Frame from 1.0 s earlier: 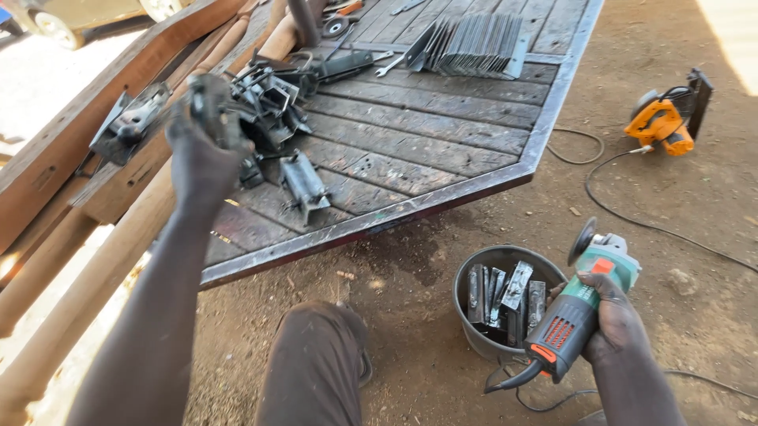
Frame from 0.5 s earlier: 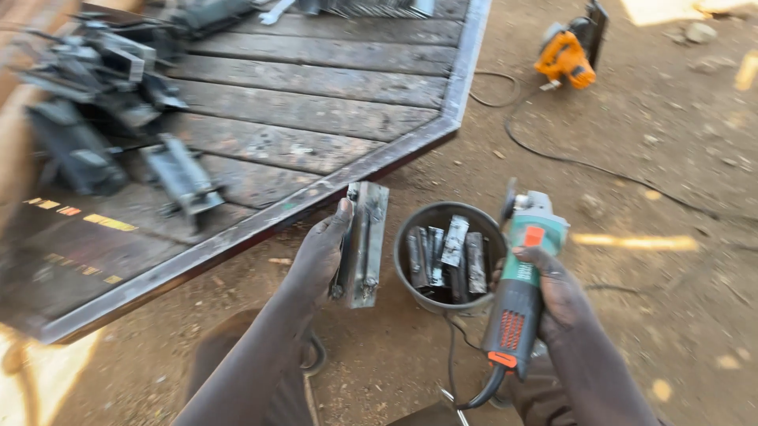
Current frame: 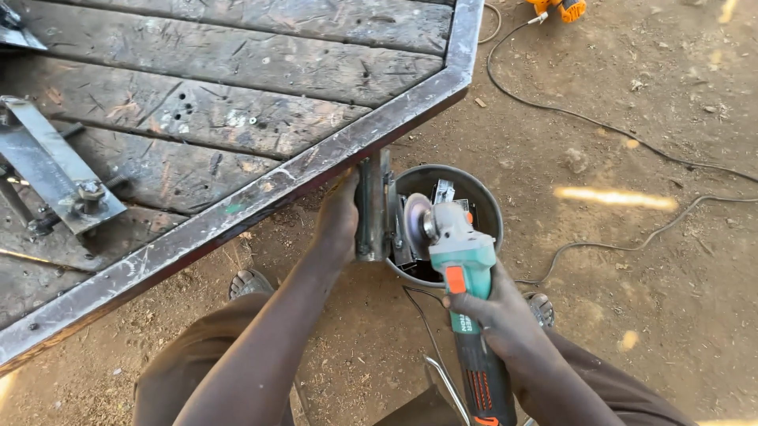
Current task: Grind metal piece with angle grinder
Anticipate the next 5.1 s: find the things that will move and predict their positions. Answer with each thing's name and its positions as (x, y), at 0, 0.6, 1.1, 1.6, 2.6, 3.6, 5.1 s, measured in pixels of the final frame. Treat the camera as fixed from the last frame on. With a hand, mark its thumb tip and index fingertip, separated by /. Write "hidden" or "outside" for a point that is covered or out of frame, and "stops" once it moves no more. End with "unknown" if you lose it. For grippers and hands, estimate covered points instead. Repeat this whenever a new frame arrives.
teal and black angle grinder: (467, 296) (455, 281) (463, 285) (467, 284) (464, 295) (464, 296) (471, 259)
welded metal bracket: (374, 208) (382, 210) (394, 223) (387, 222) (384, 228) (376, 222) (381, 219)
left hand: (355, 169)/(380, 189) (373, 169)/(394, 182) (383, 183)/(406, 207) (376, 178)/(384, 211) (380, 184)/(374, 222) (377, 187)/(397, 208) (375, 192)/(381, 204)
right hand: (447, 297)/(457, 261) (429, 301)/(447, 248) (439, 293)/(451, 259) (458, 290)/(448, 273) (445, 307)/(450, 269) (444, 309)/(449, 259) (453, 293)/(484, 231)

